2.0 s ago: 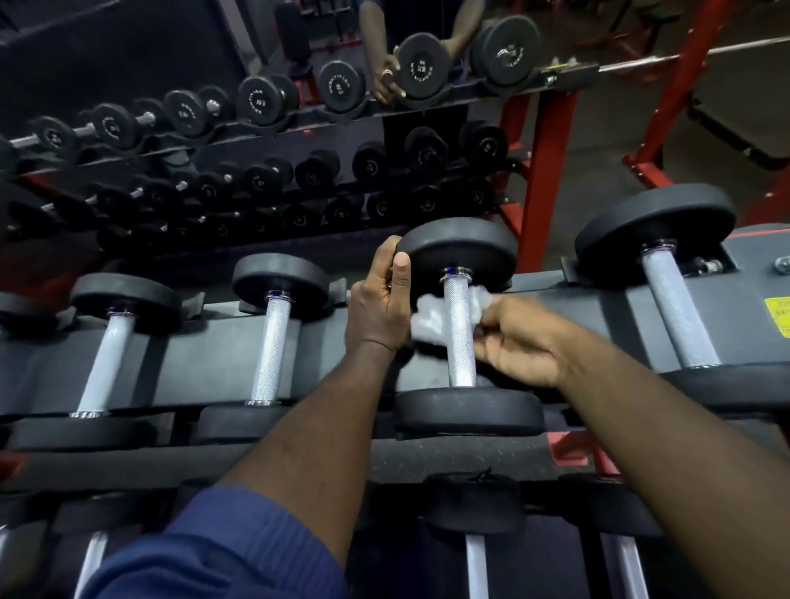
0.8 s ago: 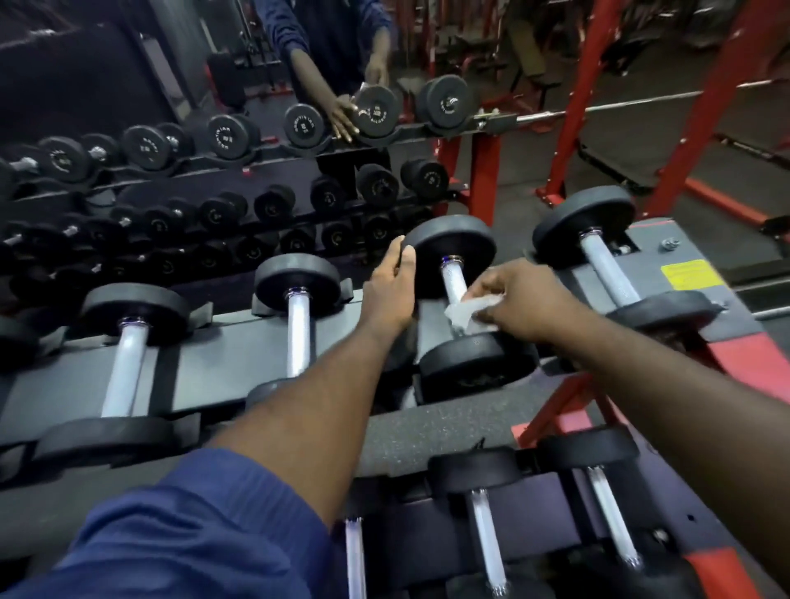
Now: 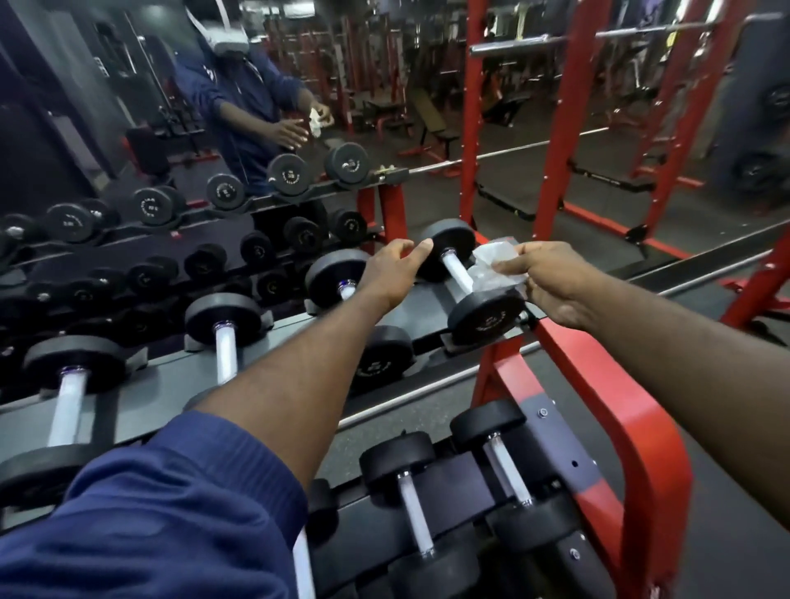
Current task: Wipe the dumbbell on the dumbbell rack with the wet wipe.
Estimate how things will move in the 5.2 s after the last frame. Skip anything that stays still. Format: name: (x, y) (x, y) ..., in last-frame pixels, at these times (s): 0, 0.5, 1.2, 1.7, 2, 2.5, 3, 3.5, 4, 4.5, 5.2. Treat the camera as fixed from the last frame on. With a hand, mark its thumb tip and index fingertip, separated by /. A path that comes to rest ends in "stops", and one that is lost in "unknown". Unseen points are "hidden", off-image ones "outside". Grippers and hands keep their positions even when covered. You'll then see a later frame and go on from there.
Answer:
white wet wipe: (494, 263) (475, 227) (442, 258) (435, 259) (448, 256) (449, 256) (459, 271) (444, 278) (449, 249) stops
right hand: (498, 274)/(493, 264) (485, 228)/(478, 219) (453, 247)/(446, 250) (445, 253)/(435, 254) (458, 247)/(448, 246) (457, 248)/(451, 248) (462, 269)/(456, 262) (461, 271)/(446, 266) (458, 251)/(455, 251) (440, 266)/(449, 277) (457, 247)/(469, 261)

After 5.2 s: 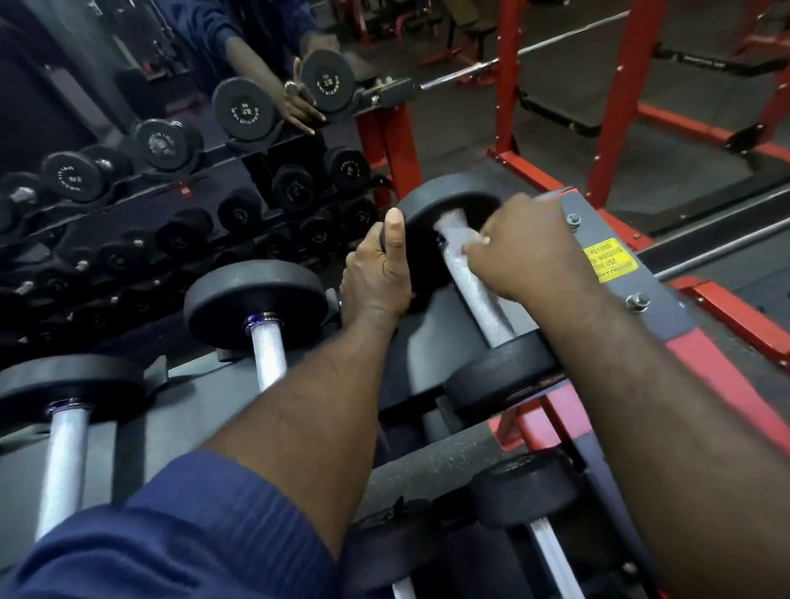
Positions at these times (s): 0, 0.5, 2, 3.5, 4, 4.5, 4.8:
white wet wipe: (456, 233) (486, 260) (511, 326) (438, 355) (424, 264) (431, 281) (434, 300)
left hand: (392, 210)/(396, 237) (409, 204)/(400, 257) (410, 201)/(398, 260) (405, 198)/(400, 255) (402, 202)/(397, 256) (400, 209)/(399, 259) (398, 209)/(396, 256)
right hand: (466, 228)/(490, 250) (494, 270)/(503, 280) (509, 328)/(485, 330) (470, 338)/(464, 329) (461, 256)/(437, 264) (470, 268)/(452, 280) (458, 269)/(435, 277)

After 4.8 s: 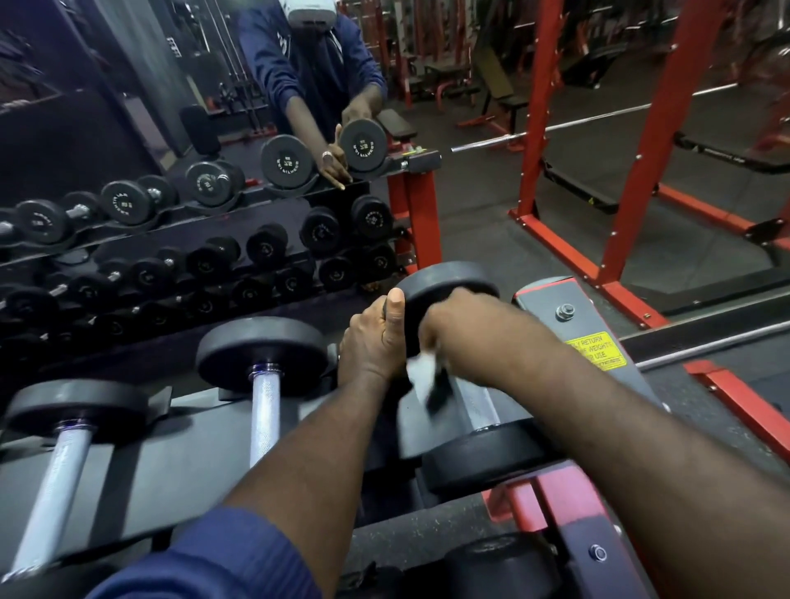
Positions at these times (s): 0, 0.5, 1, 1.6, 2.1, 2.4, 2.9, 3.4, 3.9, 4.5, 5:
white wet wipe: (423, 374) (460, 324) (473, 332) (476, 326) (416, 354) (425, 389) (410, 361) (434, 424) (465, 404) (445, 385) (476, 331)
right hand: (449, 349)/(428, 352) (470, 339)/(474, 341) (470, 329)/(474, 341) (448, 331)/(476, 356) (432, 345)/(417, 333) (452, 388)/(440, 376) (417, 365)/(411, 347) (465, 409)/(446, 408) (484, 399)/(508, 400) (491, 387)/(455, 390) (499, 340)/(481, 339)

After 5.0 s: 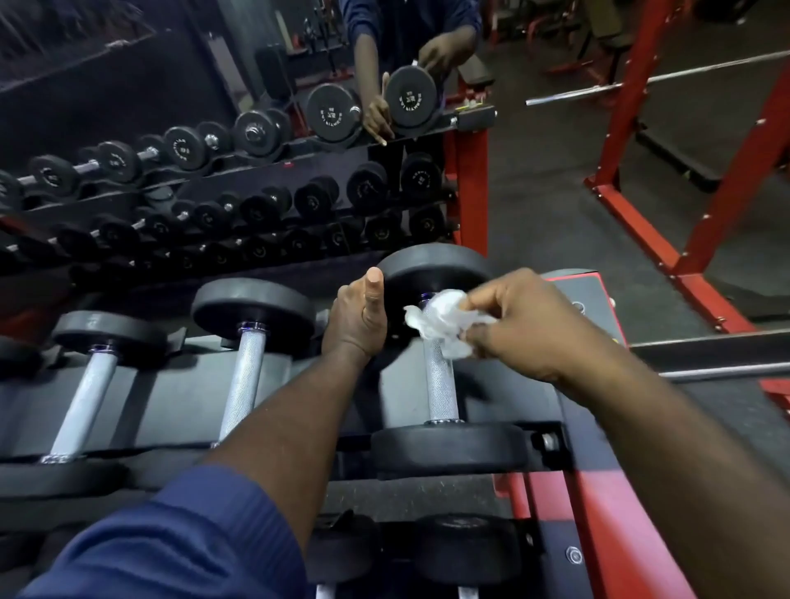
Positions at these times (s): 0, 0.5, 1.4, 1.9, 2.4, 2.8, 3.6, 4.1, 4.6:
white wet wipe: (446, 322) (397, 322) (413, 367) (416, 402) (458, 334) (485, 338) outside outside outside
left hand: (383, 266)/(375, 305) (378, 268)/(376, 305) (373, 267)/(375, 306) (370, 268)/(376, 306) (374, 273)/(373, 309) (373, 273)/(382, 315) outside outside outside
right hand: (469, 335)/(448, 332) (419, 322)/(400, 314) (431, 383)/(413, 364) (435, 396)/(405, 376) (451, 365)/(449, 352) (483, 347)/(485, 361) outside outside outside

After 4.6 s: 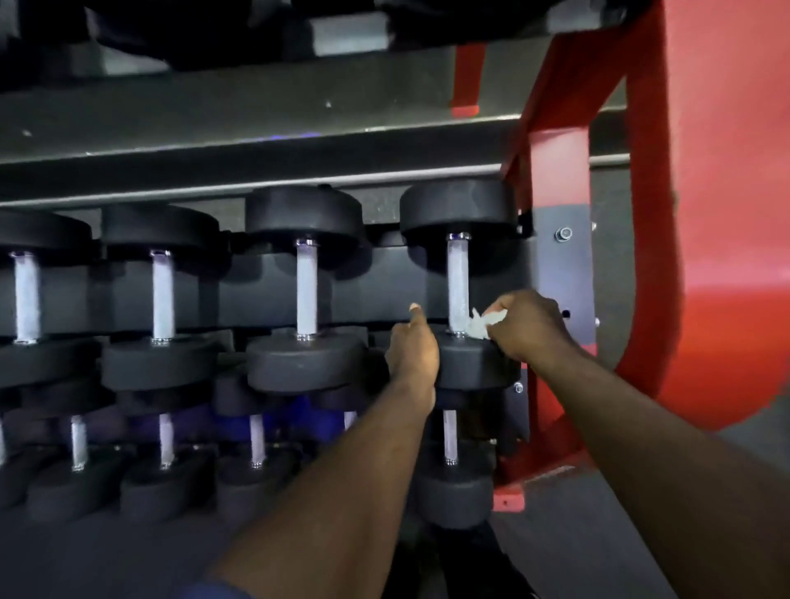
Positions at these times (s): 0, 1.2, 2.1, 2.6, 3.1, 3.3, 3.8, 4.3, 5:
white wet wipe: (483, 322) (479, 320) (428, 329) (421, 327) (415, 326) (465, 324) (474, 313) (478, 295) (474, 269)
left hand: (409, 300)/(421, 325) (410, 322)/(421, 327) (397, 336)/(393, 323) (393, 328)/(400, 321) (392, 330)/(398, 321) (391, 333)/(399, 322) (390, 330)/(401, 321) (386, 320)/(400, 319) (386, 320)/(398, 320)
right hand: (494, 323)/(485, 316) (483, 331)/(468, 318) (422, 301)/(427, 296) (421, 312)/(425, 309) (419, 315)/(423, 309) (462, 327)/(456, 324) (479, 325)/(471, 315) (480, 304)/(466, 294) (476, 276)/(464, 261)

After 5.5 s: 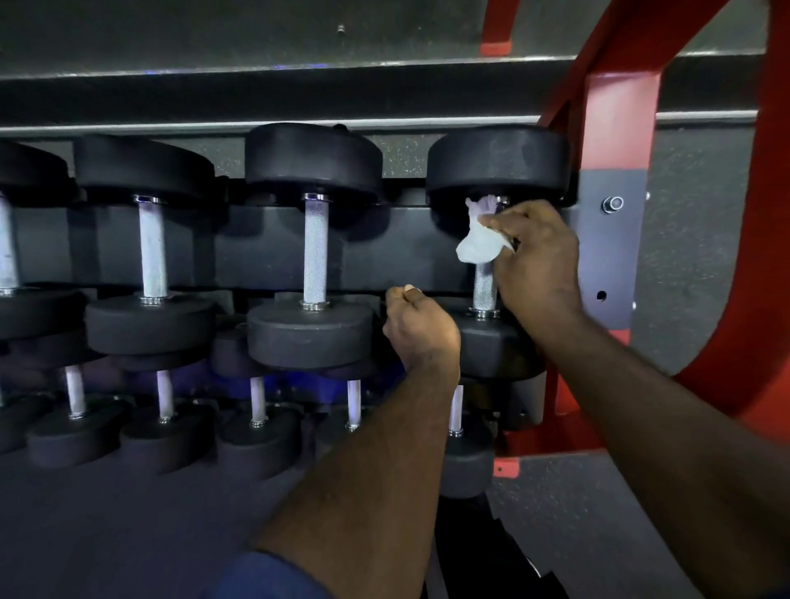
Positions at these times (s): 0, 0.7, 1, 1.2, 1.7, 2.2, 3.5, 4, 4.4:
white wet wipe: (483, 237) (472, 253) (460, 253) (463, 242) (463, 242) (455, 269) (492, 230) (495, 218) (485, 217)
left hand: (403, 291)/(415, 293) (407, 289)/(422, 293) (407, 288)/(420, 293) (405, 288)/(419, 293) (404, 286)/(419, 295) (404, 286)/(420, 295) (439, 283)/(440, 287) (436, 280)/(441, 287) (440, 274)/(445, 288)
right hand: (501, 252)/(491, 219) (494, 268)/(476, 243) (458, 293)/(465, 295) (460, 256)/(470, 255) (472, 292)/(471, 279) (468, 269)/(473, 257) (508, 237)/(491, 229) (484, 221)/(480, 213) (463, 213)/(473, 219)

